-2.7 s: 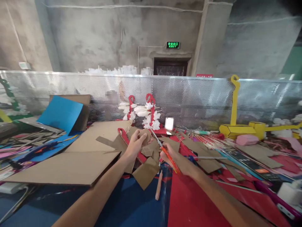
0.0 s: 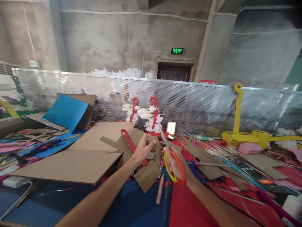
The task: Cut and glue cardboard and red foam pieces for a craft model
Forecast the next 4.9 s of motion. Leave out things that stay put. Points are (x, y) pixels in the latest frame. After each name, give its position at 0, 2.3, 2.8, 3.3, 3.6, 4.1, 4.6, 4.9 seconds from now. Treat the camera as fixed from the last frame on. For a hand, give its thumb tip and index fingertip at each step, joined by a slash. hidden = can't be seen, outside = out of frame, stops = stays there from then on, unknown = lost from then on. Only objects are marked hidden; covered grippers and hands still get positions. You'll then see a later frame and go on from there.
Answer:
scissors with red and yellow handles: (170, 154) hidden hidden hidden (170, 161) (169, 160) stops
small cardboard hexagon: (153, 143) (148, 136) (147, 136) (148, 136) (149, 138) (146, 137) (148, 137) (148, 139)
left hand: (158, 140)/(153, 140) (152, 134)/(151, 134) (152, 133)/(151, 134) (152, 134)/(151, 134) (153, 135)/(152, 136) (150, 134)/(149, 134) (152, 135)/(151, 136) (153, 136)/(152, 137)

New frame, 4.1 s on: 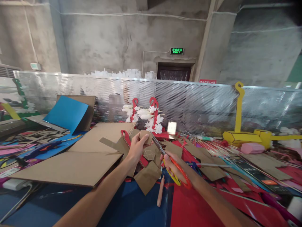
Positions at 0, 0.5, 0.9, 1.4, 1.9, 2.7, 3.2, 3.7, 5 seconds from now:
scissors with red and yellow handles: (169, 161) (168, 160) (168, 159) (170, 156) (165, 179) (176, 183) stops
small cardboard hexagon: (146, 137) (148, 138) (148, 139) (148, 140) (151, 141) (164, 150) (165, 149) (180, 146) (159, 167)
red hook-shaped foam and cardboard piece: (130, 143) (130, 143) (130, 143) (130, 143) (130, 143) (130, 143) (130, 143) (130, 143) (143, 143)
left hand: (150, 134)/(149, 135) (152, 136)/(151, 136) (152, 137)/(152, 137) (150, 136)/(150, 138) (157, 142)/(154, 142) (166, 151)/(166, 150) (166, 151)/(165, 150) (149, 144)/(150, 139) (146, 151)/(142, 139)

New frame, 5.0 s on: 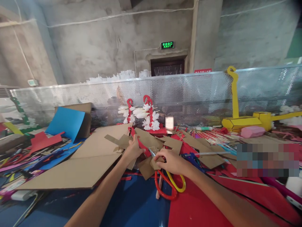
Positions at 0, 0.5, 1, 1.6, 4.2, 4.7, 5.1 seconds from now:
small cardboard hexagon: (156, 163) (157, 162) (164, 158) (167, 138) (167, 141) (170, 143) (167, 145)
red hook-shaped foam and cardboard piece: (139, 142) (135, 134) (131, 124) (126, 118) hidden (148, 138) (148, 151)
right hand: (159, 164)/(155, 163) (160, 163)/(156, 161) (167, 156)/(162, 157) (167, 140)/(170, 139) (166, 147)/(161, 134) (166, 143)/(166, 142) (167, 143)/(167, 143)

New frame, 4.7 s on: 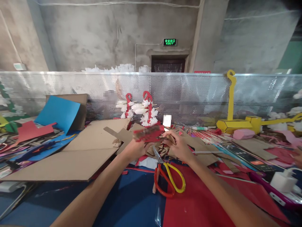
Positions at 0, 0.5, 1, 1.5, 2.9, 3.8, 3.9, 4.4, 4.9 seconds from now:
small cardboard hexagon: (168, 140) (166, 141) (163, 143) (163, 144) (178, 129) (180, 137) (162, 158) (149, 177) (148, 179)
red hook-shaped foam and cardboard piece: (147, 134) (147, 146) (146, 162) (140, 138) (135, 117) (131, 128) stops
right hand: (165, 140)/(164, 139) (166, 139)/(166, 139) (162, 150)/(158, 131) (163, 152)/(159, 134) (175, 129)/(175, 131) (180, 136)/(175, 146) (161, 163)/(163, 162) (154, 172)/(157, 171) (154, 173)/(154, 172)

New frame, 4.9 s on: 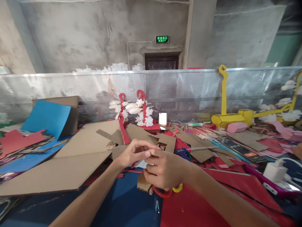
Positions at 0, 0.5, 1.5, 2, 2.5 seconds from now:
small cardboard hexagon: (143, 182) (140, 189) (139, 192) (138, 194) (139, 186)
left hand: (151, 154)/(158, 151) (160, 150)/(148, 159) (154, 175)/(154, 162) (159, 178)/(153, 165) (158, 165)/(152, 157)
right hand: (149, 175)/(149, 174) (149, 182)/(151, 183) (143, 183)/(141, 180) (143, 183)/(144, 183) (143, 178)/(142, 175)

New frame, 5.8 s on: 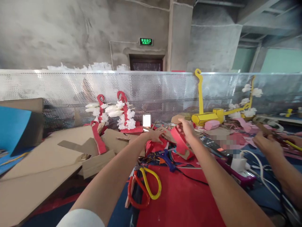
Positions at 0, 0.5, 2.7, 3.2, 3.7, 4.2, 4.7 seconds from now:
small cardboard hexagon: (177, 119) (171, 127) (157, 141) (160, 130) (138, 145) (138, 141) (133, 142)
notched red foam sheet: (156, 144) (149, 128) (148, 132) (138, 130) (129, 151) (131, 149) (133, 139)
left hand: (162, 144)/(166, 136) (154, 124)/(154, 124) (150, 116)/(151, 114) (139, 121)/(135, 122) (126, 140)/(126, 135) (124, 146)/(122, 140) (130, 148)/(129, 139)
right hand: (178, 119)/(176, 124) (172, 127)/(169, 132) (154, 140)/(151, 141) (161, 127)/(160, 129) (140, 143)/(139, 146) (140, 140)/(140, 139) (136, 141)/(143, 125)

